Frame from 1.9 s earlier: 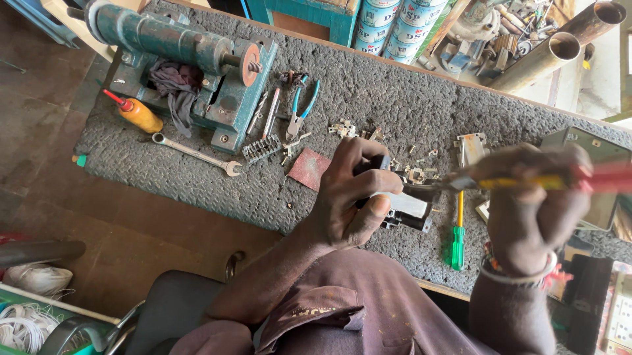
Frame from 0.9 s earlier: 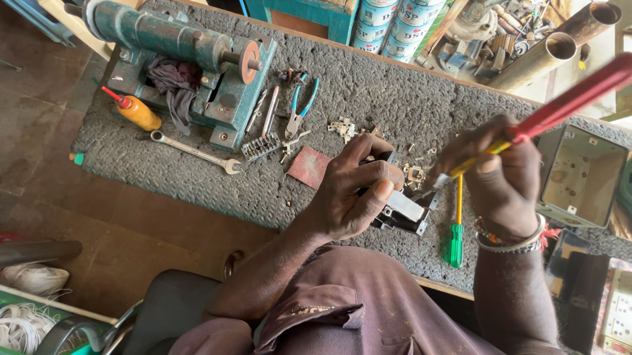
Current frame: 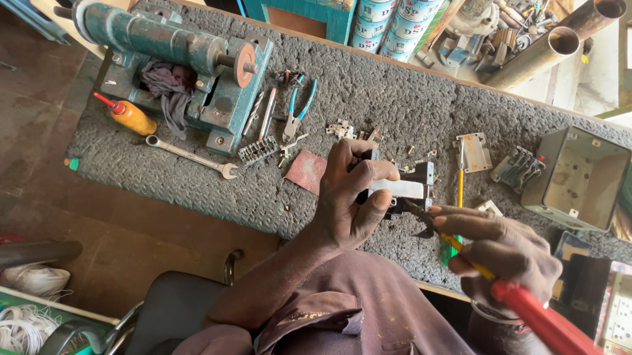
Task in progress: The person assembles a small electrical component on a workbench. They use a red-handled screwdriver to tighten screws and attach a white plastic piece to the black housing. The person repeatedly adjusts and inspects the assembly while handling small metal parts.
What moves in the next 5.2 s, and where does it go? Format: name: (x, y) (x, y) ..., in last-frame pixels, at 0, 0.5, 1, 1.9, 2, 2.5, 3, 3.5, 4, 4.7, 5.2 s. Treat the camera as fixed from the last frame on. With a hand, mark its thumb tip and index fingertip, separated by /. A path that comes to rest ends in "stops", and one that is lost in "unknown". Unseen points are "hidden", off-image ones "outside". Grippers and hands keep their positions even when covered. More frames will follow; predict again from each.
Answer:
red-handled screwdriver: (499, 286) (521, 267) (509, 276) (465, 290) (462, 286) (480, 267) (473, 277) (505, 307) (464, 287) (564, 291) (547, 289)
left hand: (390, 197)/(393, 170) (392, 206)/(400, 183) (401, 206)/(404, 187) (396, 203)/(402, 178) (398, 202)/(401, 180) (398, 200)/(402, 179) (392, 196)/(395, 181) (374, 204)/(389, 183) (382, 198)/(393, 181) (376, 182)/(387, 170) (369, 185)/(380, 158)
right hand: (445, 241)/(471, 243) (464, 248)/(484, 238) (473, 258)/(484, 248) (427, 262)/(441, 251) (443, 287)/(437, 254) (450, 240)/(454, 237) (447, 235)/(447, 245) (466, 261)/(484, 272) (422, 246)/(445, 249) (581, 289)/(539, 258) (495, 252)/(508, 246)

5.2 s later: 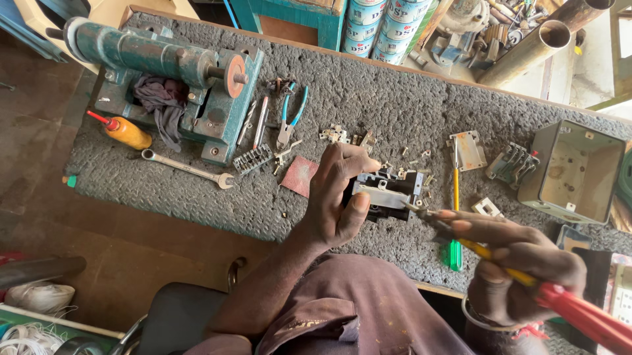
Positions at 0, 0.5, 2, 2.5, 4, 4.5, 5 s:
red-handled screwdriver: (538, 288) (543, 297) (495, 255) (475, 163) (309, 169) stops
black electrical housing: (384, 194) (383, 197) (380, 195) (373, 197) (372, 200) (376, 195) (369, 194)
left hand: (360, 190)/(371, 163) (358, 194)/(370, 165) (360, 191)/(369, 163) (356, 210)/(358, 172) (366, 244)/(354, 199) (354, 233)/(372, 194) (367, 224)/(359, 198)
right hand: (485, 252)/(498, 246) (487, 267)/(495, 254) (460, 239)/(462, 232) (445, 169)/(434, 167) (356, 212)/(366, 169) (384, 229)/(405, 160) (387, 224)/(393, 158)

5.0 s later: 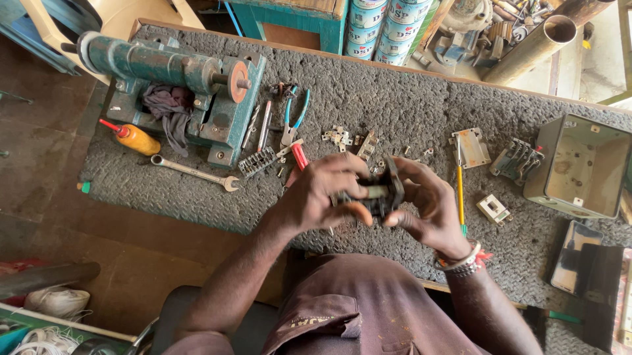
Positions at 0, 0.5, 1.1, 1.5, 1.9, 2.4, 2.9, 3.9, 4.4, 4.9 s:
black electrical housing: (370, 192) (366, 192) (368, 197) (370, 206) (377, 206) (383, 204) (391, 210) (378, 209) (387, 205) (384, 208)
left hand: (368, 221)/(360, 197) (337, 176)/(361, 183) (343, 186)/(353, 182) (358, 204)/(358, 179) (362, 241)/(397, 199) (377, 237)/(373, 171) (393, 239)/(383, 178) (379, 238)/(360, 168) (390, 241)/(377, 170) (388, 240)/(396, 198)
right hand: (388, 221)/(393, 156) (385, 163)/(379, 168) (385, 159)/(383, 186) (388, 171)/(380, 188) (397, 215)/(391, 175) (399, 228)/(408, 181) (403, 234)/(414, 190) (396, 228)/(404, 184) (406, 214)/(411, 190) (404, 212)/(411, 196)

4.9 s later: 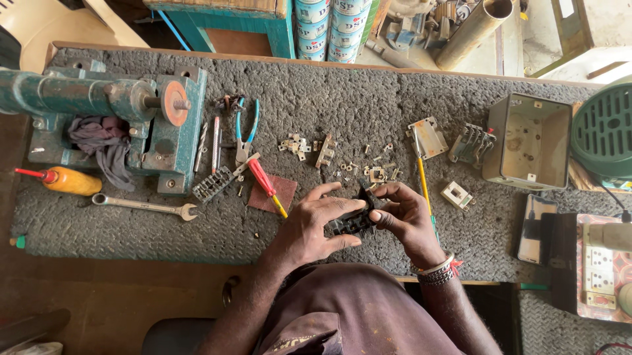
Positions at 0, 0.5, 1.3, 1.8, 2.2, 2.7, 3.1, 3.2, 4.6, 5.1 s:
black electrical housing: (351, 214) (351, 216) (348, 210) (344, 209) (344, 210) (360, 202) (361, 191) (361, 196) (333, 222) (336, 228)
left hand: (359, 247)/(360, 203) (369, 236)/(355, 214) (337, 208)/(330, 185) (330, 208)/(330, 187) (332, 208)/(331, 187) (357, 224)/(356, 185) (358, 214)/(379, 220) (362, 218)/(372, 225) (342, 227)/(333, 197) (340, 231)/(334, 199)
right hand: (371, 215)/(376, 196) (356, 199)/(372, 196) (368, 180)/(365, 174) (362, 204)/(358, 197) (362, 207)/(359, 197) (377, 210)/(367, 187) (369, 222)/(384, 178) (368, 231)/(388, 196) (371, 237)/(383, 201) (387, 234)/(398, 204)

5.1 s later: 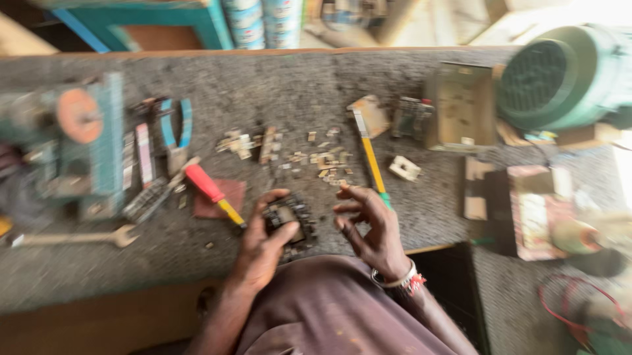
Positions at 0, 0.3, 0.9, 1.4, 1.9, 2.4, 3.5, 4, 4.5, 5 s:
black electrical housing: (290, 223) (286, 220) (289, 216) (305, 215) (306, 219) (308, 218) (297, 214) (287, 208) stops
white plastic piece with square hole: (405, 169) (405, 169) (427, 159) (338, 212) (304, 220) (306, 219) (339, 201) (331, 215) (331, 216) (332, 202)
left hand: (295, 225)/(284, 193) (289, 223)/(279, 195) (292, 218)/(283, 190) (281, 200)/(298, 189) (283, 196)/(308, 191) (289, 195)/(309, 187) (276, 198)/(294, 187) (257, 193)/(277, 182) (263, 197)/(281, 185) (262, 198)/(276, 186)
right hand: (341, 219)/(347, 187) (401, 184)/(420, 158) (423, 168)/(428, 153) (339, 225)/(341, 202) (318, 230)/(319, 209) (322, 231)/(328, 220) (347, 211)/(354, 201) (336, 225)/(333, 205) (328, 226)/(327, 203) (334, 214)/(330, 190)

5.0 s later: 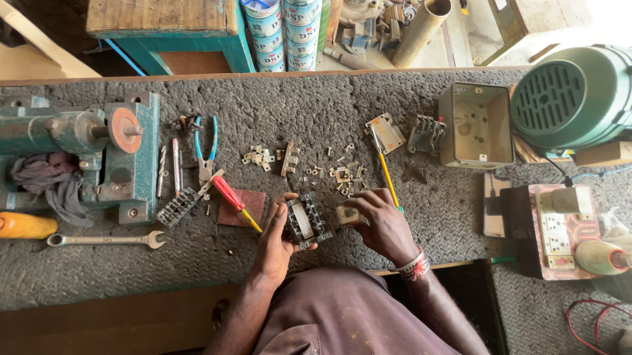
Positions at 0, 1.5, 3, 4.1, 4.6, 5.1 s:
black electrical housing: (305, 220) (308, 225) (317, 229) (319, 229) (295, 226) (301, 221)
white plastic piece with square hole: (349, 214) (344, 204) (315, 229) (319, 228) (327, 214) (329, 212)
left hand: (282, 207)/(295, 197) (286, 210)/(299, 202) (295, 209)/(312, 203) (299, 210)/(316, 201) (270, 213)/(283, 203) (275, 212)/(291, 199)
right hand: (350, 226)/(347, 202) (338, 215)/(341, 190) (328, 241)/(325, 221) (334, 239)/(337, 226) (336, 224)/(338, 212) (349, 162)/(344, 158)

